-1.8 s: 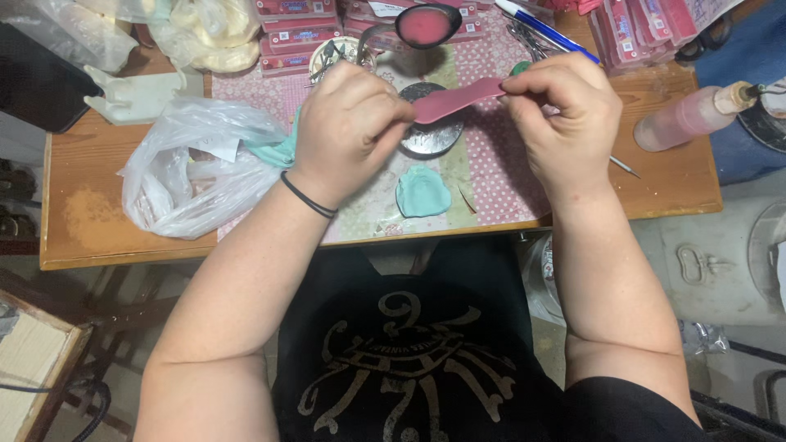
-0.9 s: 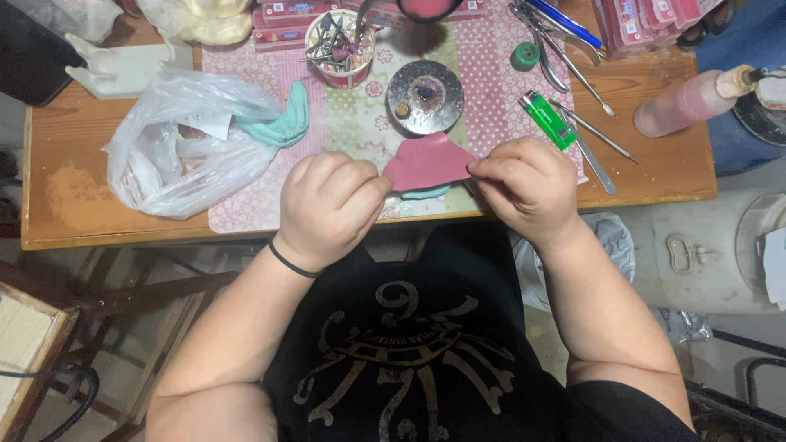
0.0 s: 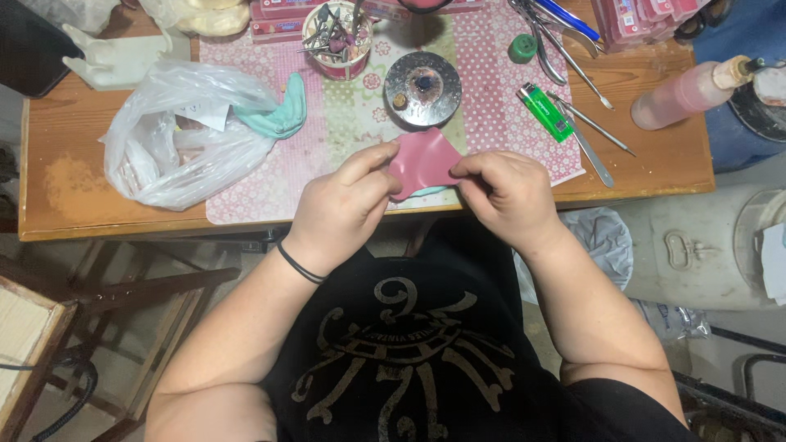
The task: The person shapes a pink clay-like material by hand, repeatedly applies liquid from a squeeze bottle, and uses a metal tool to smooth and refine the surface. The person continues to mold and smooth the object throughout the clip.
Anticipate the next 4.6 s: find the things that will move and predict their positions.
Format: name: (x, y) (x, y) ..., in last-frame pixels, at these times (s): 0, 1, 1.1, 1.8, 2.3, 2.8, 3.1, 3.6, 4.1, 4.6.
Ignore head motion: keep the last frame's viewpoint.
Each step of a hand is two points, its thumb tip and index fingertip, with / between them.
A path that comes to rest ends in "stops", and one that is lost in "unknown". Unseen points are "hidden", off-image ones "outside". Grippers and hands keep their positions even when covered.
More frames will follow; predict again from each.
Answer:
pink wax sheet: (424, 162) (421, 170) (421, 169) (420, 168) (419, 171) (425, 178) (428, 180) (424, 188) (441, 190) (437, 187)
teal dental cast: (426, 192) (426, 192) (426, 192) (426, 192) (426, 192) (429, 204) hidden hidden hidden (437, 209)
left hand: (387, 190)/(395, 188) (393, 193)/(390, 196) (390, 193)/(392, 192) (407, 211)/(417, 192) (408, 200)/(392, 122) (411, 200)/(412, 125) (414, 193)/(417, 126) (410, 197)/(403, 124) (429, 202)/(437, 195) (410, 194)/(424, 182)
right hand: (459, 175)/(455, 172) (456, 184)/(451, 186) (456, 184)/(448, 185) (426, 207)/(422, 180) (419, 226)/(424, 185) (423, 195)/(424, 161) (426, 189)/(432, 167) (421, 190)/(429, 173) (436, 164)/(434, 164) (452, 200)/(439, 131)

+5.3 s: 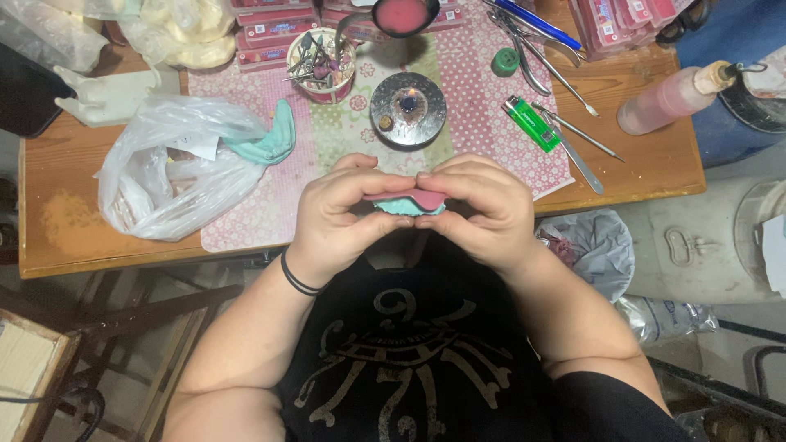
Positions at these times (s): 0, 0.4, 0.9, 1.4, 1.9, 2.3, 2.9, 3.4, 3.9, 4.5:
pink wax sheet: (409, 198) (408, 225) (407, 212) (390, 193) (363, 170) (355, 157) (355, 154) (357, 160) (363, 165) (365, 166)
teal dental cast: (407, 207) (398, 202) (386, 194) (358, 178) (329, 154) (322, 143) (324, 139) (328, 146) (338, 154) (335, 154)
squeeze bottle torch with pink liquid: (671, 99) (671, 99) (671, 99) (682, 100) (635, 119) (450, 148) (450, 149) (448, 151) (420, 172) (427, 178)
left hand: (415, 221)/(407, 182) (408, 236)/(409, 209) (403, 214)/(408, 195) (384, 191)/(380, 176) (350, 167)/(356, 152) (344, 166)/(348, 134) (346, 167)/(349, 131) (345, 170)/(348, 133) (355, 176)/(357, 138) (348, 175)/(353, 137)
right hand: (412, 220)/(419, 181) (416, 230)/(413, 203) (418, 216)/(402, 238) (646, 119)/(744, 94) (604, 134)/(665, 106) (463, 145)/(465, 122) (465, 148)/(474, 127) (449, 180)/(469, 104) (410, 206)/(426, 153) (417, 208)/(433, 163)

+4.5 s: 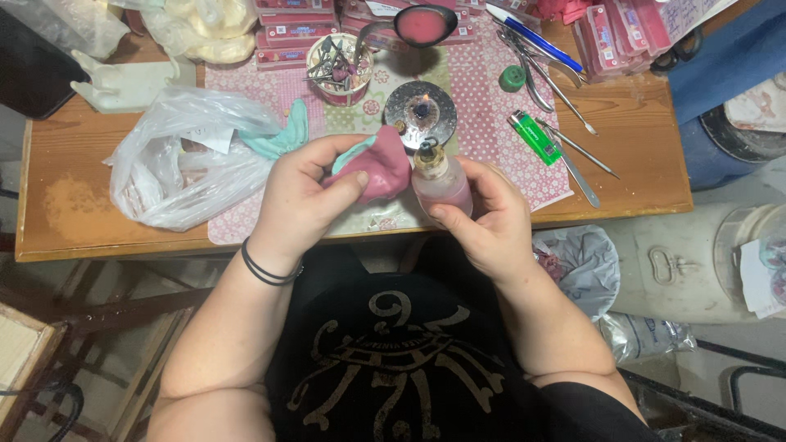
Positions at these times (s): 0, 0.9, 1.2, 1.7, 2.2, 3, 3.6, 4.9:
pink wax sheet: (378, 167) (376, 155) (382, 166) (379, 165) (389, 191) (409, 221) (397, 238) (411, 247)
teal dental cast: (351, 153) (342, 140) (350, 149) (347, 149) (361, 170) (397, 194) hidden (427, 247)
squeeze bottle torch with pink liquid: (440, 180) (445, 197) (450, 187) (496, 174) (533, 142) stops
left hand: (361, 174)/(369, 138) (361, 163)/(364, 129) (371, 172)/(375, 139) (368, 169)/(372, 137) (379, 188)/(381, 163) (399, 211)/(384, 172) (404, 198)/(409, 176) (420, 256)/(430, 220)
right hand: (427, 210)/(443, 168) (431, 216)/(447, 181) (435, 208)/(454, 172) (485, 185)/(512, 156) (526, 154)/(580, 134) (425, 192)/(429, 182) (412, 255)/(404, 224) (420, 264)/(429, 229)

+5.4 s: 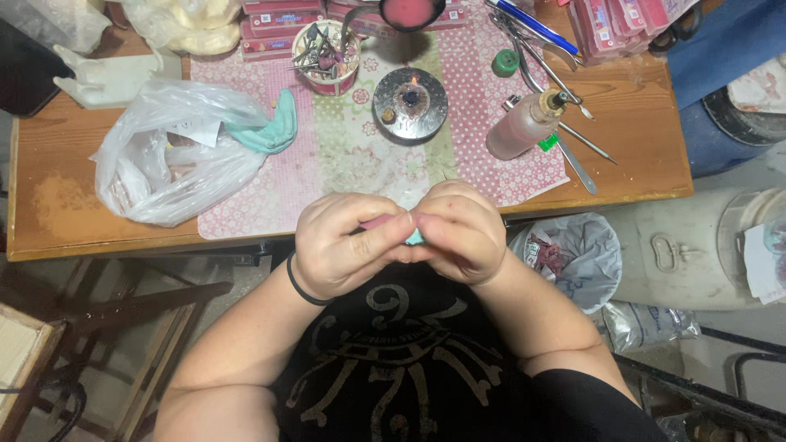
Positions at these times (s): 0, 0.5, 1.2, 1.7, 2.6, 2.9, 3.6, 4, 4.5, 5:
pink wax sheet: (378, 222) (430, 231) (426, 230) (412, 227) (399, 218) (395, 259) (376, 185) (373, 161) (371, 148) (367, 143)
teal dental cast: (414, 236) (427, 244) (432, 245) (417, 233) (392, 193) (402, 260) (359, 210) (373, 185) (379, 165) (377, 156)
squeeze bottle torch with pink liquid: (523, 125) (523, 125) (523, 125) (523, 125) (523, 125) (523, 125) (493, 140) (444, 143) stops
left hand: (412, 249)/(418, 215) (417, 254)/(425, 219) (417, 250)/(433, 224) (414, 241)/(420, 200) (405, 290)/(379, 189) (401, 255)/(428, 174) (369, 185)/(365, 164) (358, 174)/(349, 149) (368, 183)/(345, 145) (366, 179)/(338, 140)
right hand: (410, 255)/(412, 225) (424, 257)/(452, 220) (417, 263)/(444, 241) (416, 242)/(424, 202) (425, 227)/(418, 206) (426, 258)/(397, 252) (466, 160)/(506, 121) (457, 140)/(464, 122) (453, 142)/(462, 129) (454, 145)/(470, 130)

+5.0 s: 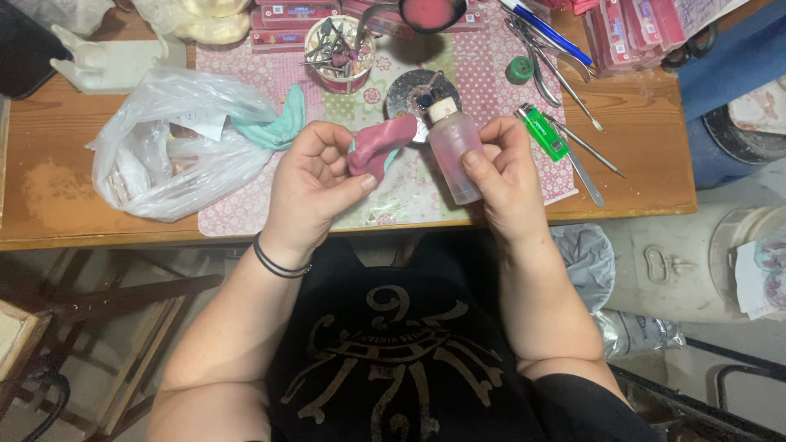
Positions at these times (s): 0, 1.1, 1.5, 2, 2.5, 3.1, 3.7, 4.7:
pink wax sheet: (379, 145) (382, 152) (376, 149) (371, 148) (373, 149) (373, 182) (393, 235) (428, 240)
teal dental cast: (389, 158) (385, 134) (367, 157) (385, 167) (384, 171) hidden hidden (414, 246)
squeeze bottle torch with pink liquid: (457, 150) (408, 191) (439, 176) (433, 179) (499, 159) (528, 132) stops
left hand: (376, 181)/(350, 140) (382, 189)/(356, 152) (372, 191)/(343, 151) (369, 187)/(342, 144) (368, 182)/(343, 141) (382, 185)/(364, 127) (397, 203)/(392, 125) (423, 265)/(430, 220)
right hand: (468, 152)/(483, 136) (400, 223)/(422, 165) (425, 200)/(450, 153) (423, 204)/(448, 153) (476, 174)/(519, 138) (532, 160)/(573, 159) (405, 242)/(396, 208) (423, 255)/(430, 224)

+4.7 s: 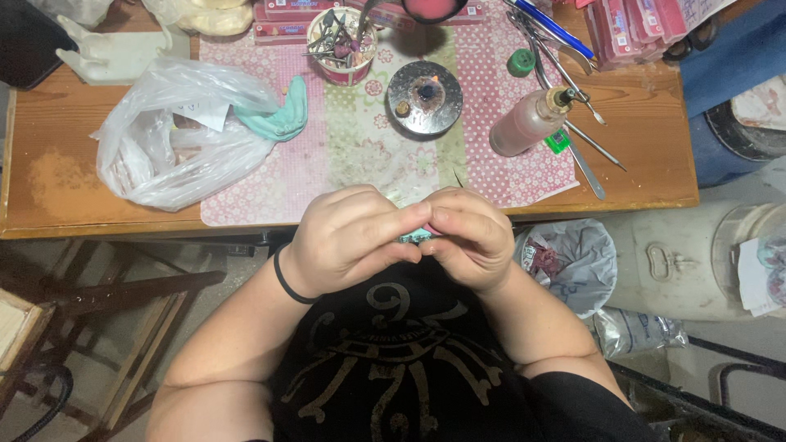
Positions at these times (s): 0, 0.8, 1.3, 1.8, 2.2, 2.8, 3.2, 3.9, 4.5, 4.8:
pink wax sheet: (429, 228) (407, 228) (414, 222) (416, 225) (417, 226) (415, 229) (389, 173) (383, 148) (380, 146) (377, 144)
teal dental cast: (415, 235) (413, 237) (425, 233) (430, 238) (417, 243) (402, 249) (387, 174) (378, 136) stops
squeeze bottle torch with pink liquid: (528, 122) (528, 122) (528, 122) (528, 122) (528, 122) (528, 122) (525, 123) (461, 145) (447, 161) (420, 177)
left hand: (423, 252)/(431, 207) (423, 251)/(423, 207) (419, 239)/(417, 205) (416, 236)/(416, 208) (417, 240)/(418, 213) (412, 238)/(438, 173) (390, 185)/(389, 154) (382, 137)/(382, 126) (376, 132)/(381, 126) (368, 132)/(375, 124)
right hand: (424, 245)/(431, 212) (420, 250)/(420, 219) (423, 239)/(433, 213) (414, 237)/(432, 222) (416, 238)/(432, 226) (463, 212)/(469, 209) (493, 142)/(537, 122) (466, 155)/(484, 126) (439, 195)/(471, 131) (411, 210)/(435, 150)

